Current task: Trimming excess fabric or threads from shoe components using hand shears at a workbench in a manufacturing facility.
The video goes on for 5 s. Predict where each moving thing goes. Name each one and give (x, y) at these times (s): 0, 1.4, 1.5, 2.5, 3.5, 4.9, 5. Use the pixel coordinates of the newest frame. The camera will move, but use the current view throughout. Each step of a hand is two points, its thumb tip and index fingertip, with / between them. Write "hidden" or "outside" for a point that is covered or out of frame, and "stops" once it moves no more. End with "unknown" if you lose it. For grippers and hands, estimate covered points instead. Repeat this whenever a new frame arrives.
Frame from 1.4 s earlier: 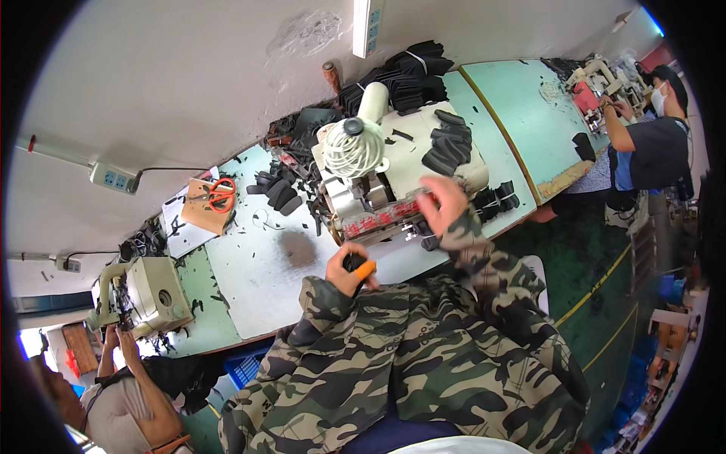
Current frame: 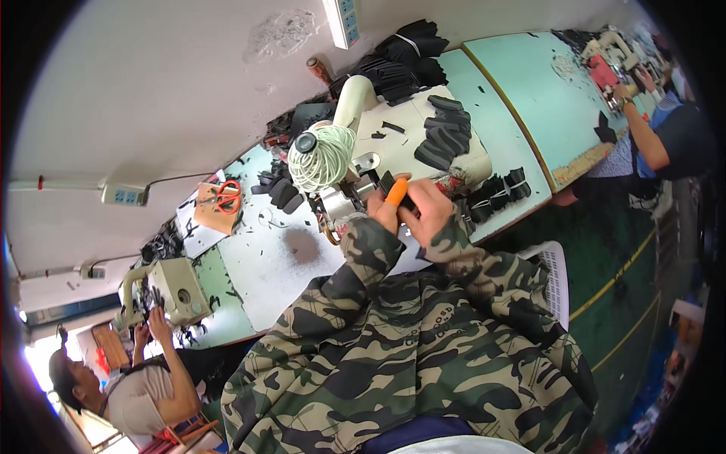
small stack of black fabric pieces: (395, 190) (371, 228) (373, 226) (341, 220) (368, 211) stops
left hand: (402, 189)/(408, 179) (347, 220)/(374, 217) (348, 219)/(374, 216) (334, 204)/(345, 214) (341, 206)/(349, 212) (330, 209)/(335, 215) (335, 208)/(340, 212)
right hand: (403, 211)/(406, 192) (375, 225)/(375, 213) (376, 224)/(376, 213) (385, 201)/(383, 194) (380, 203)/(377, 193) (385, 209)/(381, 199) (387, 210)/(383, 200)

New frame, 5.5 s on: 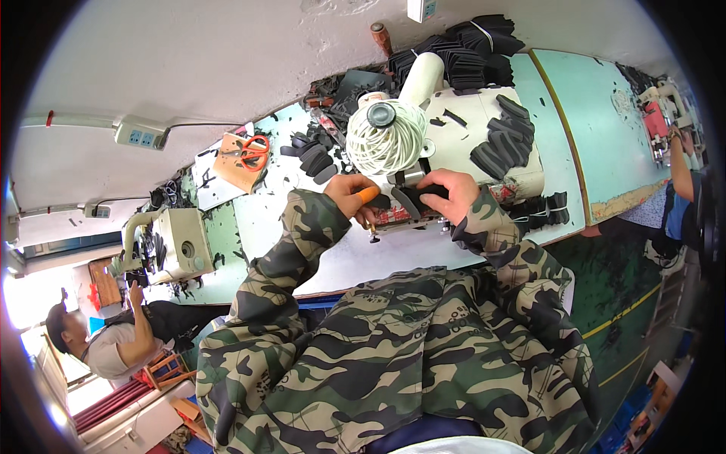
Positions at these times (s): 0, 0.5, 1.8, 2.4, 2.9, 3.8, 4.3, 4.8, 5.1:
small stack of black fabric pieces: (415, 199) (409, 229) (431, 200) (439, 186) (443, 205) (410, 214) (405, 220) (398, 214) (405, 216)
few black oval fabric pieces: (326, 174) (326, 174) (326, 174) (323, 173) (353, 186) hidden hidden hidden hidden
left hand: (376, 191)/(380, 194) (387, 211)/(387, 201) (365, 194)/(371, 200) (319, 171)/(314, 165) (344, 195)/(349, 198) (427, 247)/(405, 214) (404, 235)/(401, 213) (395, 227)/(395, 204) (394, 220)/(404, 213)
right hand: (426, 199)/(423, 185) (424, 233)/(417, 226) (434, 202)/(433, 193) (447, 189)/(447, 171) (442, 207)/(439, 194) (414, 224)/(413, 203) (399, 229)/(405, 206) (397, 229)/(410, 191) (409, 214)/(407, 205)

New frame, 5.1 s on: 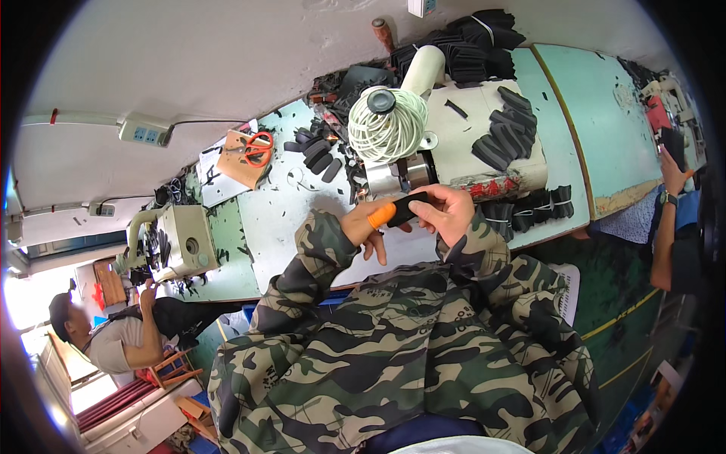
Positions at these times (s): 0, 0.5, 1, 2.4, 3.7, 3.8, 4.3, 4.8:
small stack of black fabric pieces: (408, 209) (396, 207) (376, 200) (383, 193) (413, 192) (422, 192) stops
left hand: (398, 213)/(408, 206) (378, 187)/(398, 196) (370, 183)/(378, 203) (367, 179)/(376, 183) (363, 182)/(375, 187) (365, 181)/(375, 185) (371, 181)/(381, 189) (368, 181)/(379, 190)
right hand: (412, 207)/(411, 197) (408, 200)/(410, 203) (419, 188)/(422, 183) (429, 187)/(426, 172) (429, 191)/(428, 177) (431, 193)/(429, 180) (432, 193)/(430, 180) (426, 194)/(423, 181)

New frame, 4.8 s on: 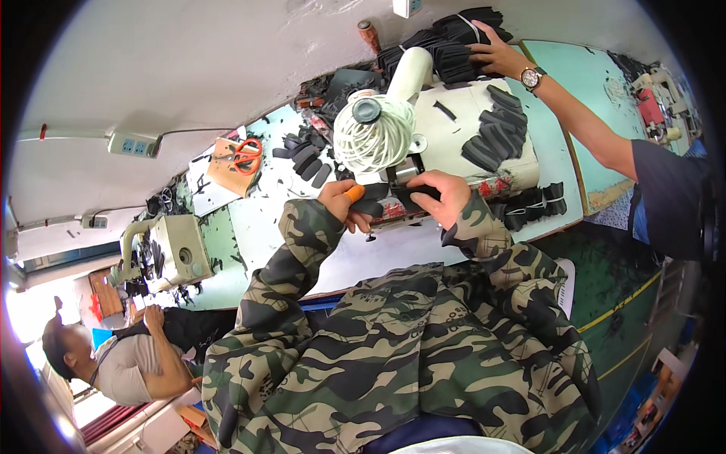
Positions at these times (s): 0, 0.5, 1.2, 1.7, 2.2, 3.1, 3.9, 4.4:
small stack of black fabric pieces: (417, 197) (466, 160) (477, 159) (477, 159) (477, 159) hidden hidden hidden
large bunch of black fabric pieces: (497, 131) (497, 131) (497, 131) (497, 131) (495, 132) (505, 110) (423, 264) (406, 262)
left hand: (360, 186)/(371, 195) (376, 191)/(385, 195) (363, 188)/(370, 197) (390, 200)/(391, 209) (458, 209)/(446, 176) (463, 193)/(444, 157) (430, 274)/(429, 233) (416, 269)/(420, 244)
right hand: (418, 197)/(414, 184) (468, 167)/(469, 148) (440, 192)/(441, 178) (472, 166)/(467, 154) (501, 140)/(517, 114) (501, 129)/(517, 101) (422, 289)/(412, 264) (402, 287)/(398, 268)

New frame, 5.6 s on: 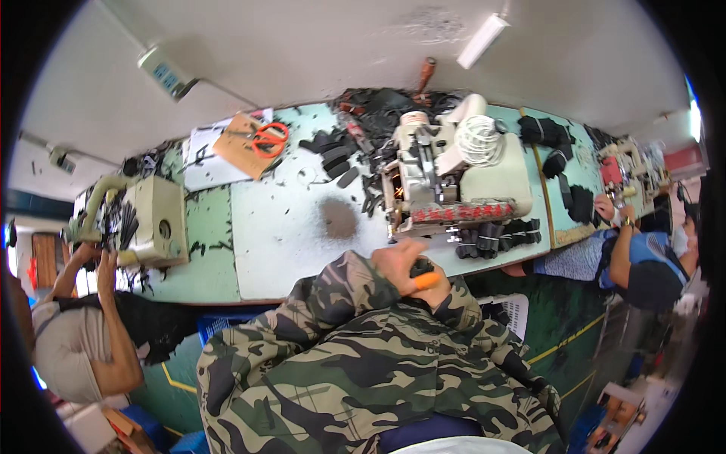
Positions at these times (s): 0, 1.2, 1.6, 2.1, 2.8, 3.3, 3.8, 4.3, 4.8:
large bunch of black fabric pieces: (422, 270) (452, 236) (480, 240) (482, 278) (508, 270) (497, 268) (518, 234) (532, 239) (532, 239)
white elastic tie: hidden (425, 219) (450, 220) (465, 247) (479, 275) (493, 271) (511, 229) (527, 240) hidden
left hand: (432, 273)/(427, 248) (417, 220)/(426, 211) (435, 215)/(444, 218) (445, 255)/(438, 258) (454, 277)/(452, 278) (492, 281)/(495, 267) (435, 275)/(427, 256) (344, 204)/(332, 192) (383, 149)/(384, 134)
right hand: (402, 293)/(405, 261) (428, 253)/(425, 237) (455, 246)/(455, 234) (471, 297)/(464, 280) (491, 287)/(486, 278) (482, 284)/(477, 277) (499, 241)/(516, 226) (531, 248)/(545, 243) (492, 250)/(496, 243)

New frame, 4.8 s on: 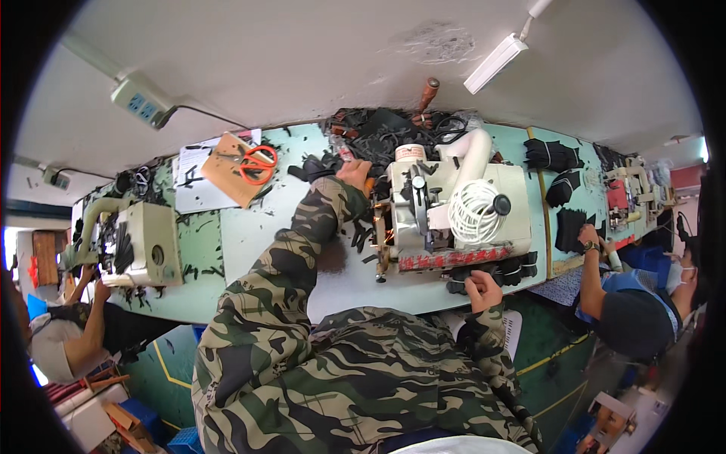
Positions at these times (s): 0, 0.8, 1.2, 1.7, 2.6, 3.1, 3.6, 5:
clear plastic bag of white ties: (471, 121) (468, 136) (490, 129) (453, 113) (385, 113) (409, 125) (421, 130) (405, 130)
left hand: (368, 180)/(369, 163) (428, 160)/(426, 145) (423, 149)/(417, 139) (432, 128)/(434, 109) (389, 113)/(383, 105) (416, 157)/(415, 150) (410, 156)/(414, 153) (306, 346)/(305, 344)
right hand: (471, 280)/(476, 272) (474, 164)/(477, 137) (521, 139)/(516, 131) (487, 128)/(485, 106) (472, 171)/(477, 166) (458, 158)/(456, 156) (587, 253)/(588, 242) (376, 308)/(375, 294)

